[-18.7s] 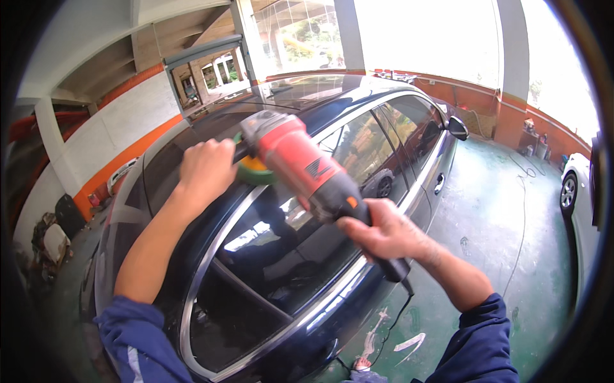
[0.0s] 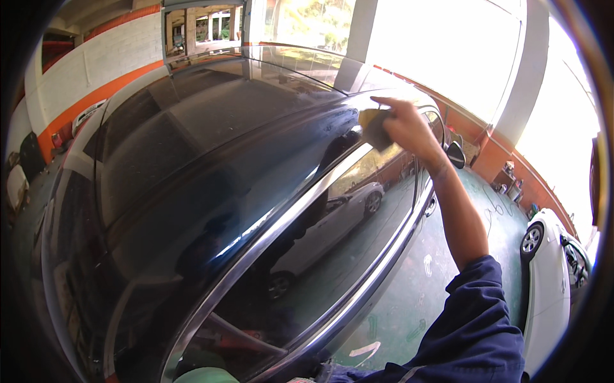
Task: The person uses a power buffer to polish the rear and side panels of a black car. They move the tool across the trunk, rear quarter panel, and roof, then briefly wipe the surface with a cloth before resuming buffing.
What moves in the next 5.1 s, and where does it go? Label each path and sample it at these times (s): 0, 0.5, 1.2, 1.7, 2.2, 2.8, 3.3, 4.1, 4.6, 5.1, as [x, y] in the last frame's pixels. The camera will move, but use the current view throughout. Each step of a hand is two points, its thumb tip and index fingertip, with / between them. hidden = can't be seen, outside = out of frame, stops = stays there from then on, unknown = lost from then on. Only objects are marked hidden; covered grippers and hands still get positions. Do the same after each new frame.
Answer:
red power buffer with green pad: hidden hidden [292, 279] [389, 158] [396, 144] [368, 151] [420, 129] [318, 213] [420, 122] [405, 151]
small gray wiping cloth pad: [376, 129] [272, 86] stops
right hand: [383, 119]/[366, 99] [339, 96]/[331, 105] [335, 344]/[340, 322] [420, 238]/[414, 244] [423, 216]/[417, 224] [413, 236]/[409, 243] [442, 182]/[440, 190] [375, 299]/[373, 285] [434, 169]/[432, 179] [412, 212]/[408, 217]

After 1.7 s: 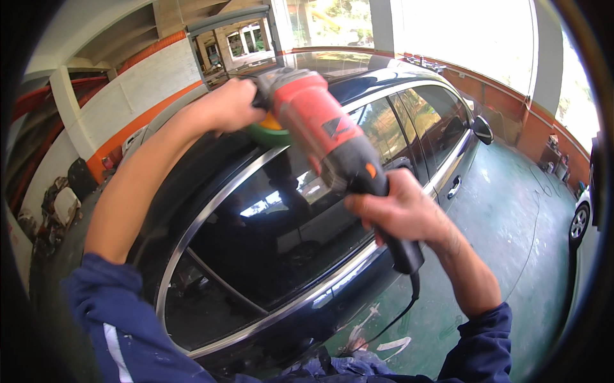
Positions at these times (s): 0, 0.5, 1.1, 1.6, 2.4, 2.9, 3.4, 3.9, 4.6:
red power buffer with green pad: [324, 132] [335, 118] [300, 129] [379, 100] [255, 181] [392, 95] [370, 126] [263, 202] [211, 274]
left hand: [262, 114]/[248, 112] [275, 102]/[262, 103] [230, 125]/[227, 121] [329, 84]/[315, 83] [194, 169]/[185, 167] [342, 77]/[332, 68] [318, 99]/[308, 88] [206, 187]/[193, 177] [165, 272]/[150, 265]
right hand: [352, 204]/[361, 214] [358, 182]/[367, 194] [334, 199]/[346, 210] [401, 148]/[409, 159] [301, 260]/[315, 251] [407, 139]/[412, 150] [381, 185]/[383, 192] [289, 284]/[303, 279] [255, 347]/[272, 330]

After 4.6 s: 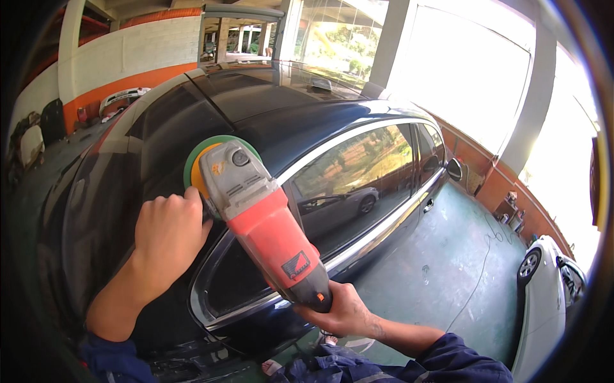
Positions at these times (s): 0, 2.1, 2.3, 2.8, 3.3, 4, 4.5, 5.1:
red power buffer with green pad: [267, 228] [183, 344] [200, 330] [268, 276] [188, 349] [243, 351] [162, 379] [162, 378]
left hand: [202, 222]/[189, 210] [153, 356]/[143, 347] [165, 344]/[157, 340] [217, 292]/[216, 295] [158, 363]/[151, 358] [215, 375]/[208, 370] outside outside/[140, 382]
right hand: [298, 312]/[306, 297] [241, 374]/[246, 363] [252, 361]/[252, 349] [289, 335]/[295, 332] [232, 377]/[229, 363] [272, 382]/[275, 377] outside outside

